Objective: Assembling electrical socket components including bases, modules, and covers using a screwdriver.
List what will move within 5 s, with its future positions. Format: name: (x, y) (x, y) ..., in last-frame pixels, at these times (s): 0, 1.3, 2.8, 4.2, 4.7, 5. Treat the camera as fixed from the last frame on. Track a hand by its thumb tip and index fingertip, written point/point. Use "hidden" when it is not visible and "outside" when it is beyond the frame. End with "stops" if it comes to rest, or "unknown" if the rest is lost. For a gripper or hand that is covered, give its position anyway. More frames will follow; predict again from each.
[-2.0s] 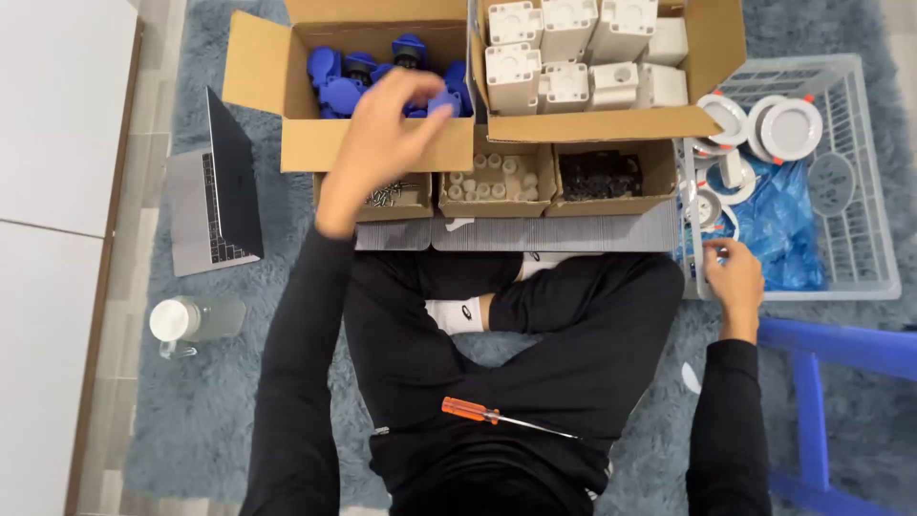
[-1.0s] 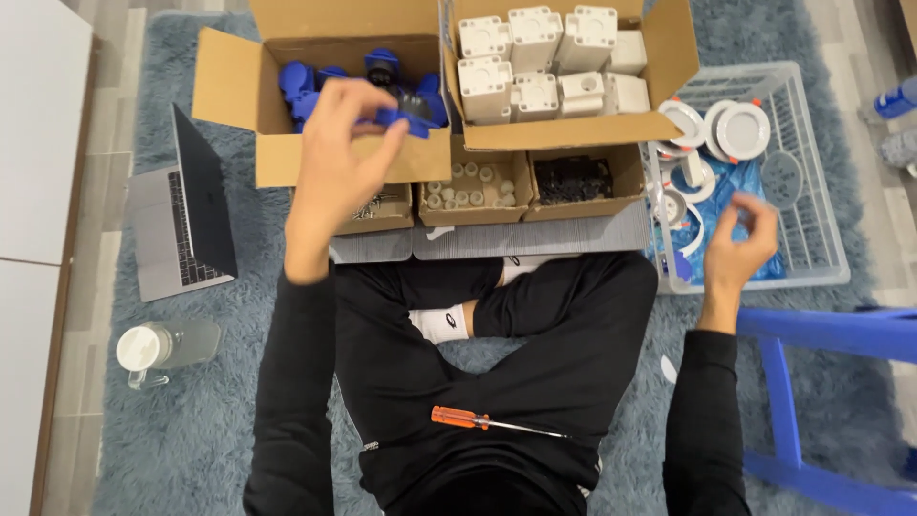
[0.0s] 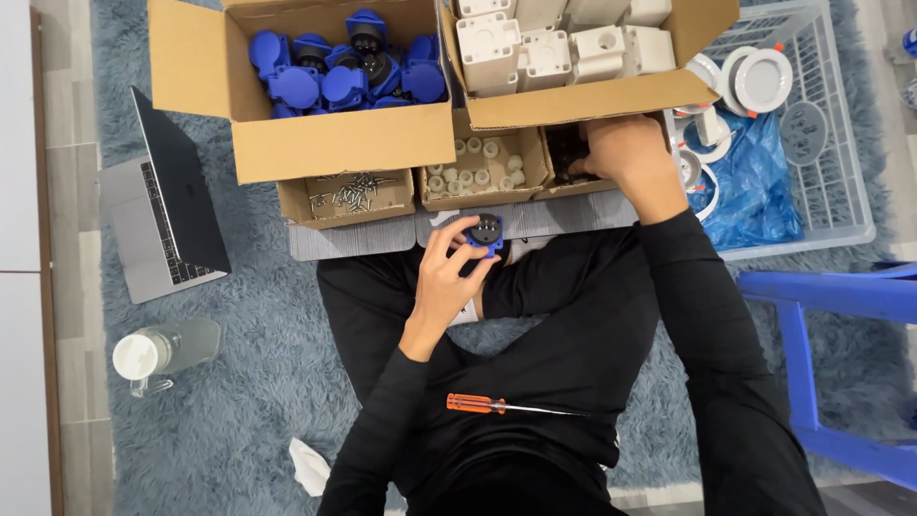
black rubber gasket: hidden (580, 203) (491, 225) (491, 231) (492, 232) (498, 242)
left hand: (494, 252)/(483, 252) (486, 266)/(471, 264) (476, 235)/(484, 230) (477, 244)/(483, 245) (501, 260)/(475, 231) (508, 264)/(485, 228)
right hand: (572, 166)/(590, 138) (607, 202)/(612, 192) (511, 229)/(506, 227) (512, 240)/(507, 239) (509, 242)/(505, 239) (529, 229)/(520, 220)

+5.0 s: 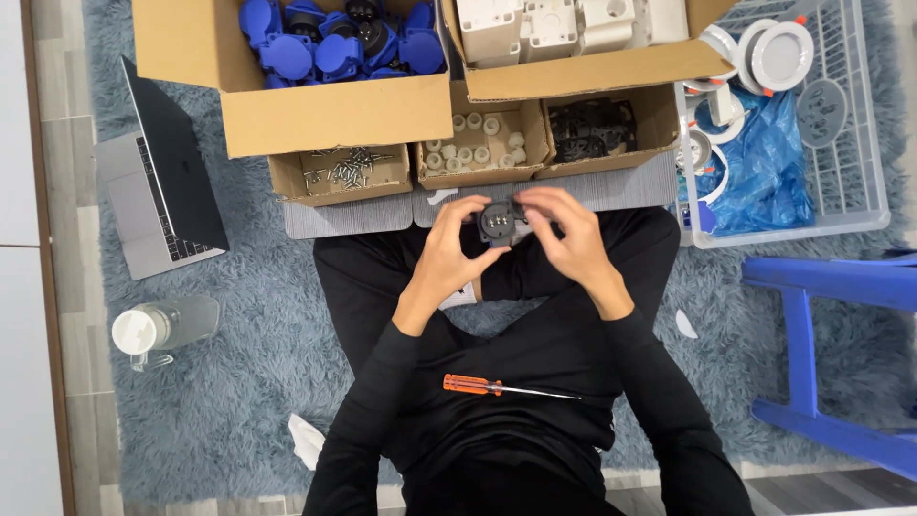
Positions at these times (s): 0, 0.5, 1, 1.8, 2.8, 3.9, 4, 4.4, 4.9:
blue socket module with flip cover: (497, 224) (503, 246) (503, 260) (460, 273) (467, 285) (491, 285) (489, 288) (474, 304) (443, 301)
black rubber gasket: (497, 224) (503, 249) (503, 262) (462, 274) hidden hidden hidden hidden hidden
white socket base box: (606, 23) (606, 23) (606, 23) (603, 15) (516, 257) (504, 260) (502, 262) (482, 282) (451, 278)
left hand: (507, 246)/(484, 209) (514, 264)/(491, 229) (514, 278)/(488, 243) (482, 298)/(435, 253) (491, 317)/(456, 260) (515, 305)/(477, 266) (518, 318)/(475, 268) (502, 336)/(483, 242) (472, 312)/(449, 255)
right hand: (529, 211)/(520, 201) (523, 227)/(516, 222) (516, 238)/(515, 229) (579, 22)/outside (503, 278)/(532, 239) (490, 295)/(517, 255) (489, 297)/(513, 257) (478, 312)/(487, 279) (511, 201)/(491, 187)

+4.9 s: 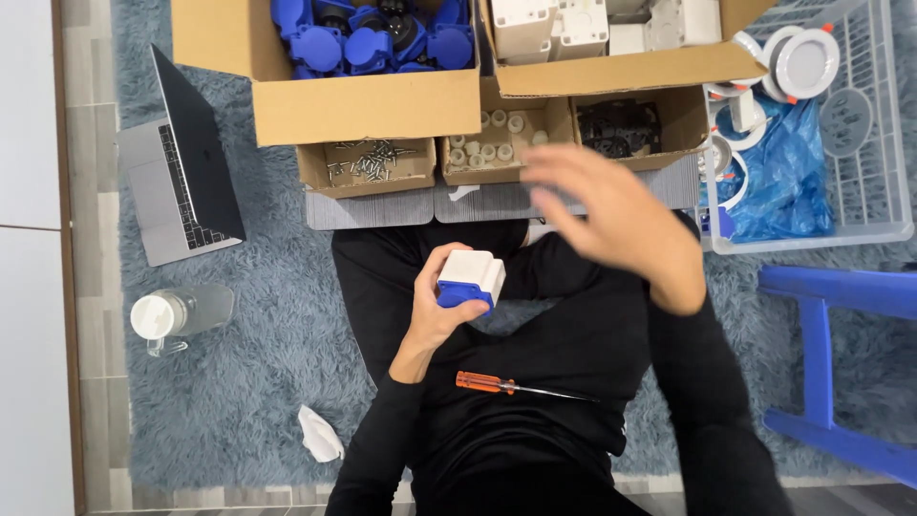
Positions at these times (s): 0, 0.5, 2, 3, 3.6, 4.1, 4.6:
blue socket module with flip cover: (463, 295) (447, 296) (453, 297) (483, 320) (496, 338) (500, 322) (486, 225)
white socket base box: (471, 272) (455, 272) (461, 275) (480, 292) (500, 311) (500, 295) (482, 234)
small white cable gland: hidden hidden (518, 267) (511, 285) hidden hidden hidden
left hand: (492, 307)/(470, 250) (472, 301)/(451, 249) (478, 299)/(455, 249) (517, 334)/(473, 269) (522, 345)/(513, 285) (527, 331)/(508, 268) (507, 249)/(474, 204)
right hand: (541, 196)/(521, 181) (506, 137)/(524, 143) (511, 279)/(513, 255) (507, 285)/(508, 278) (542, 272)/(515, 299) (536, 277)/(512, 294) (489, 393)/(487, 370)

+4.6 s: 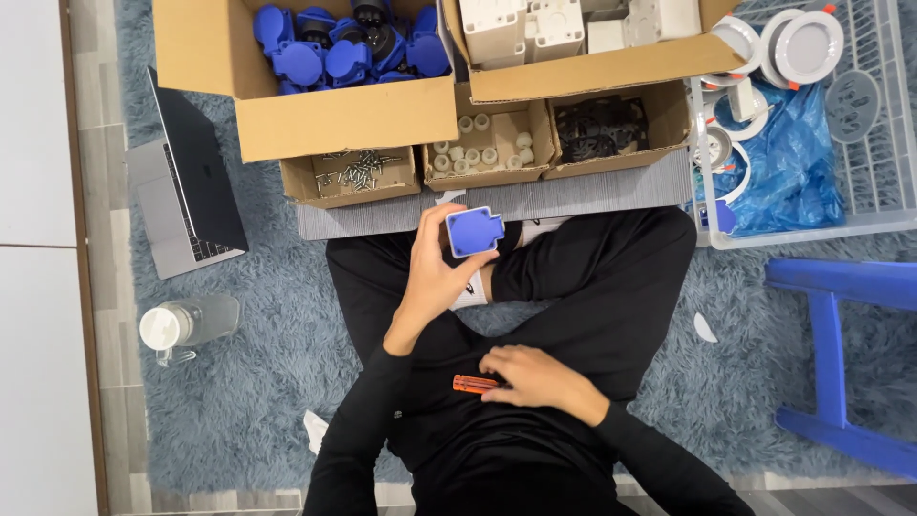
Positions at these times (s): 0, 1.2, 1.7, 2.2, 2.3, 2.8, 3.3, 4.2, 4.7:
blue socket module with flip cover: (473, 231) (479, 208) (479, 208) (479, 208) (479, 208) (479, 208) (479, 208) (483, 214) (489, 216)
white socket base box: (470, 239) (480, 216) (480, 216) (480, 216) (480, 216) (480, 216) (480, 216) (485, 225) (490, 228)
orange-handled screwdriver: (499, 387) (431, 191) (391, 162) (422, 166) (450, 181) (567, 259) (590, 279) (575, 240) (538, 193)
small metal screw: hidden hidden hidden (332, 152) (345, 160) (431, 252) (465, 278) (493, 279) (487, 234)
left hand: (495, 254)/(461, 210) (454, 257)/(433, 234) (414, 276)/(405, 267) (409, 275)/(404, 269) (406, 276)/(399, 268) (431, 268)/(429, 237) (454, 288)/(464, 276) (493, 247)/(483, 210) (506, 232)/(489, 199)
right hand: (487, 397)/(485, 374) (486, 212)/(532, 202) (414, 171)/(443, 146) (463, 170)/(507, 147) (495, 187)/(543, 166) (628, 255)/(658, 237) (640, 272)/(660, 260) (608, 212)/(675, 144) (567, 168)/(621, 98)

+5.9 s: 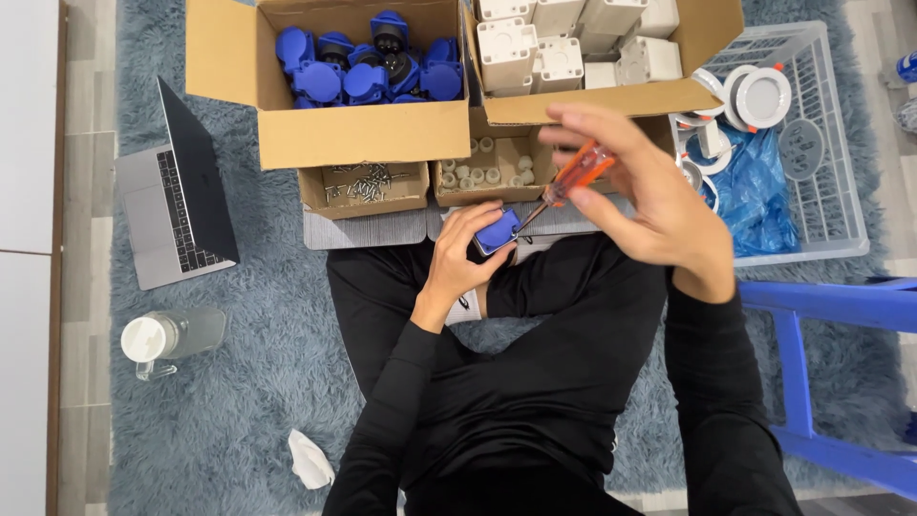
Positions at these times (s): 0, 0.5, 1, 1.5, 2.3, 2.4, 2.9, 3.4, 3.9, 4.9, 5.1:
right hand: (574, 190)/(562, 121) (548, 184)/(581, 130) (580, 188)/(572, 128) (531, 187)/(564, 128) (539, 191)/(560, 133) (532, 185)/(562, 132) (570, 195)/(558, 135) (534, 182)/(565, 136) (573, 197)/(549, 145) (558, 212)/(548, 156) (536, 212)/(562, 148)

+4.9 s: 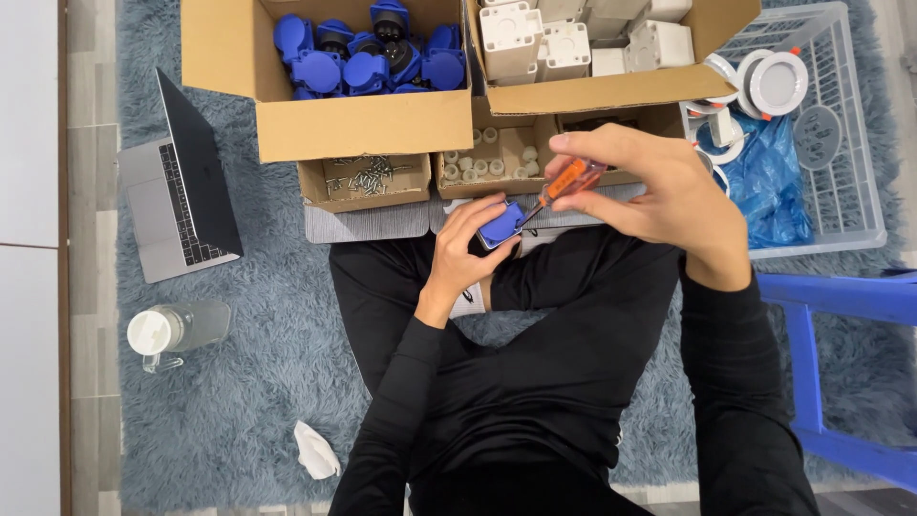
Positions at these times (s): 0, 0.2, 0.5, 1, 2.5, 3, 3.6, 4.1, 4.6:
blue socket module with flip cover: (500, 224) (500, 223) (504, 221) (503, 218) (481, 209) stops
white socket base box: (499, 235) (499, 235) (504, 233) (504, 229) (481, 221) stops
orange-handled screwdriver: (552, 192) (553, 188) (559, 180) (524, 169) (486, 182) (503, 202) (566, 238) (571, 258) (588, 265)
small metal screw: hidden hidden hidden hidden (392, 163) (398, 176) (432, 223) (442, 248) (471, 279)
left hand: (519, 236)/(503, 207) (520, 235)/(502, 207) (523, 227)/(502, 206) (508, 238)/(501, 201) (502, 231)/(478, 210) (479, 239)/(451, 218) (425, 235)/(412, 204) (438, 253)/(441, 242) (467, 285)/(470, 277)
right hand: (561, 203)/(551, 146) (539, 203)/(565, 137) (537, 172)/(582, 123) (561, 172)/(616, 140) (502, 194)/(541, 180) (528, 216)/(573, 207) (618, 245)/(657, 237) (624, 263)/(658, 252) (640, 258)/(668, 233)

